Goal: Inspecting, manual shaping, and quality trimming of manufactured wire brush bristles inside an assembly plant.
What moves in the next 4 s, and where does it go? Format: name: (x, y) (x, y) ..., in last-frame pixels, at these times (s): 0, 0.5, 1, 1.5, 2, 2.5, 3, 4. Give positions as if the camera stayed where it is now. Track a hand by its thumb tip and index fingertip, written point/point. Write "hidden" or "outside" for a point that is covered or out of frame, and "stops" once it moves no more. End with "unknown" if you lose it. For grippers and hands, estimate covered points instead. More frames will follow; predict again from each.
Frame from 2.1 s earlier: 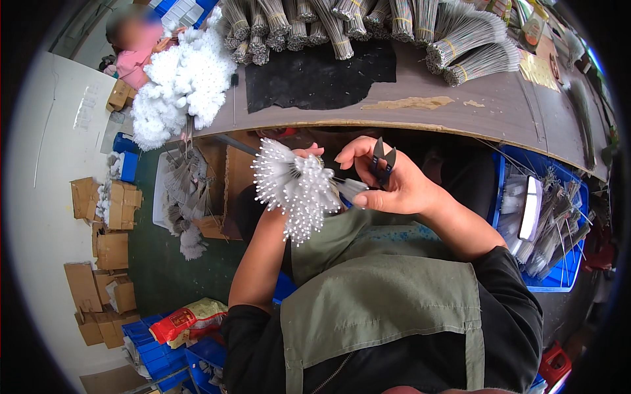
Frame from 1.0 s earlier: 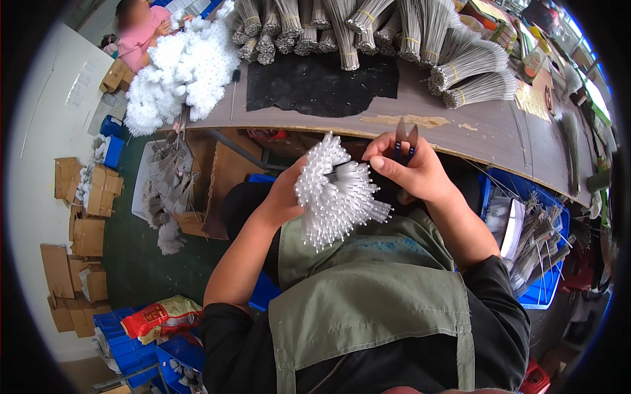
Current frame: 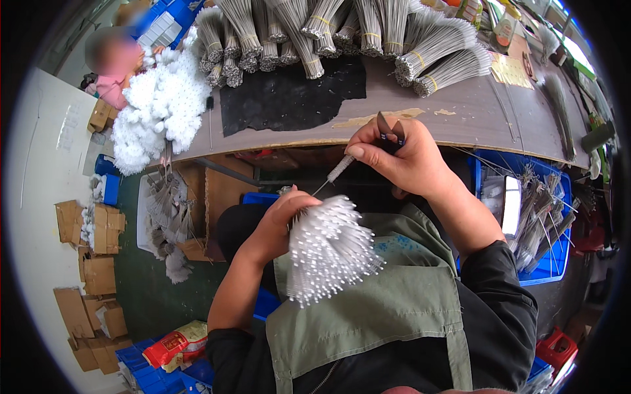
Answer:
bundle of white-bristled wire brushes: (323, 241) (299, 230) (304, 238) stops
dark blue thread snips: (389, 135) (389, 175) (374, 184) (370, 186) (369, 184) (370, 186) (371, 197) (371, 197)
left hand: (311, 224)/(317, 203) (255, 227)/(293, 195) (259, 229)/(300, 203) stops
right hand: (357, 149)/(359, 146) (404, 177)/(396, 185) (365, 188)/(370, 200) (366, 186)/(370, 202) (368, 187)/(372, 202) (370, 188)/(375, 205) (381, 202)/(380, 199) (382, 201)/(383, 199)

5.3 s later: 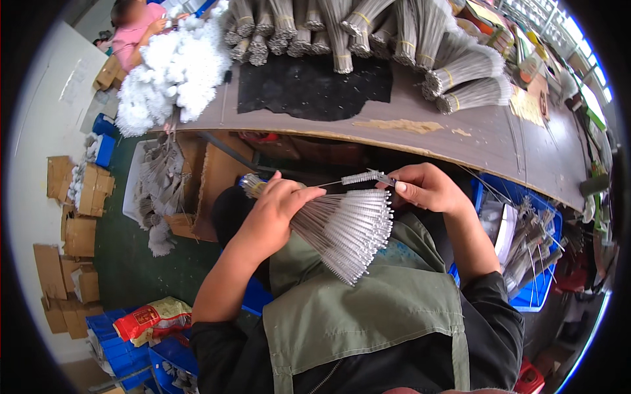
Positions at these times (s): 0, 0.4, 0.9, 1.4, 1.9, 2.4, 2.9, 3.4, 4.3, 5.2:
bundle of white-bristled wire brushes: (325, 222) (323, 229) (323, 229) (330, 230) (340, 184) (320, 188) (325, 176) (342, 164) (334, 188) (338, 187)
dark blue thread snips: (387, 181) (388, 204) (381, 204) (392, 187) (386, 153) (399, 156) (403, 141) (377, 167) (336, 204) hidden
left hand: (293, 209)/(321, 191) (284, 215)/(319, 201) (281, 217)/(318, 202) (293, 217)/(326, 199) (336, 199)/(329, 172) (318, 180)/(321, 181) (328, 203)/(329, 180) (348, 205)/(350, 180) (328, 223)/(326, 202) (332, 220)/(333, 196)
right hand: (398, 185)/(384, 189) (400, 209)/(392, 201) (392, 209)/(392, 205) (399, 194)/(388, 196) (365, 195)/(370, 149) (383, 188)/(377, 156) (399, 181)/(383, 145) (347, 194)/(345, 160) (352, 196)/(348, 186) (351, 196)/(344, 187)

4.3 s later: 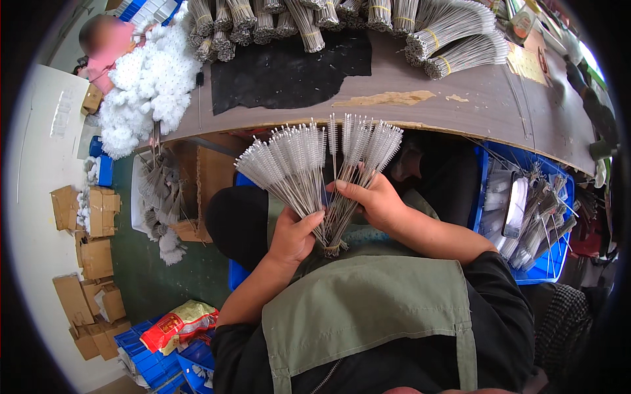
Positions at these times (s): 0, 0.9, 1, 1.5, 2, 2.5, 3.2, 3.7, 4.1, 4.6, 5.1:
bundle of white-bristled wire brushes: (320, 177) (324, 175) (325, 175) (317, 171) (328, 164) (337, 172) (292, 150) (230, 207) (208, 273) (214, 281) (210, 284)
left hand: (319, 216)/(315, 192) (324, 211)/(323, 185) (325, 211)/(324, 184) (313, 212)/(314, 183) (321, 204)/(327, 176) (329, 204)/(325, 178) (303, 178)/(294, 168) (252, 229)/(244, 223) (218, 281)/(215, 274) stops
right hand: (340, 184)/(335, 173) (339, 184)/(332, 174) (339, 184)/(332, 174) (332, 186)/(321, 171) (334, 190)/(321, 170) (351, 188)/(338, 175) (318, 142)/(307, 149) (241, 184)/(238, 197) (190, 254)/(197, 260) (198, 278)/(203, 279) (195, 283)/(201, 285)

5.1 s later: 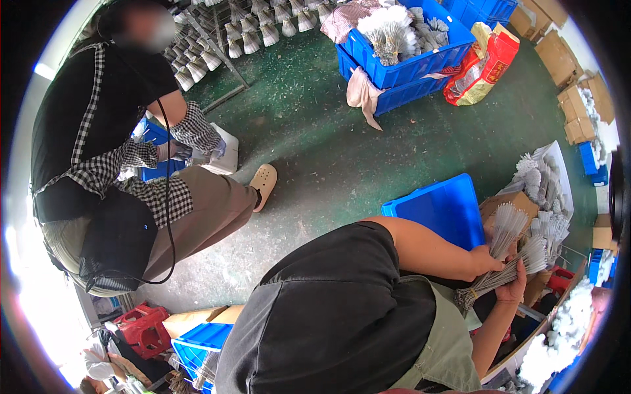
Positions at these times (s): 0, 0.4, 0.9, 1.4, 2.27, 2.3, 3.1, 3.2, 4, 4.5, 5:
bundle of white-bristled wire brushes: (506, 256) (504, 258) (513, 270) (519, 301) (522, 297) (523, 294) (509, 275) stops
left hand: (501, 267)/(500, 260) (500, 267)/(501, 260) (509, 284)/(512, 274) (513, 309)/(516, 295) (509, 308)/(519, 295) (510, 306)/(519, 293) (503, 280)/(508, 275) (501, 280)/(507, 274) (494, 288)/(503, 282) (494, 282)/(503, 278) (493, 278)/(502, 276)
right hand: (520, 261)/(514, 255) (518, 262)/(513, 256) (524, 283)/(521, 271) (525, 320)/(524, 301) (522, 319)/(523, 298) (523, 316)/(523, 295) (518, 292)/(514, 269) (518, 290)/(514, 269) (512, 298)/(510, 279) (511, 295)/(510, 281) (508, 293)/(507, 279)

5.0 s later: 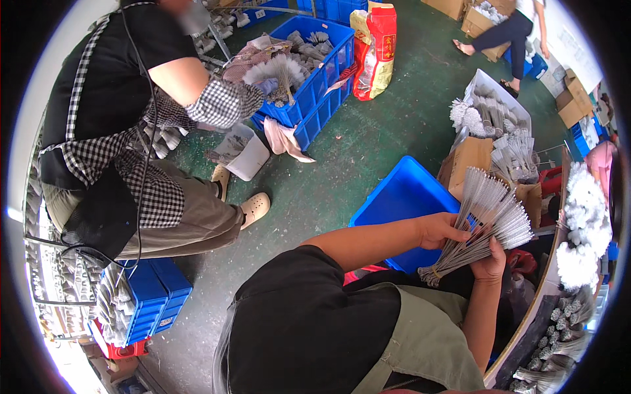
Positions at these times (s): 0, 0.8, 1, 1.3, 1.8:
bundle of white-bristled wire brushes: (481, 227) (480, 223) (486, 224) (505, 240) (521, 329)
left hand: (468, 237)/(479, 228) (465, 239)/(471, 231) (469, 239)/(468, 225) (493, 239)/(499, 229) (513, 331)/(522, 322)
right hand: (493, 239)/(486, 227) (491, 237)/(481, 223) (495, 238)/(480, 219) (520, 262)/(508, 235) (512, 353)/(521, 326)

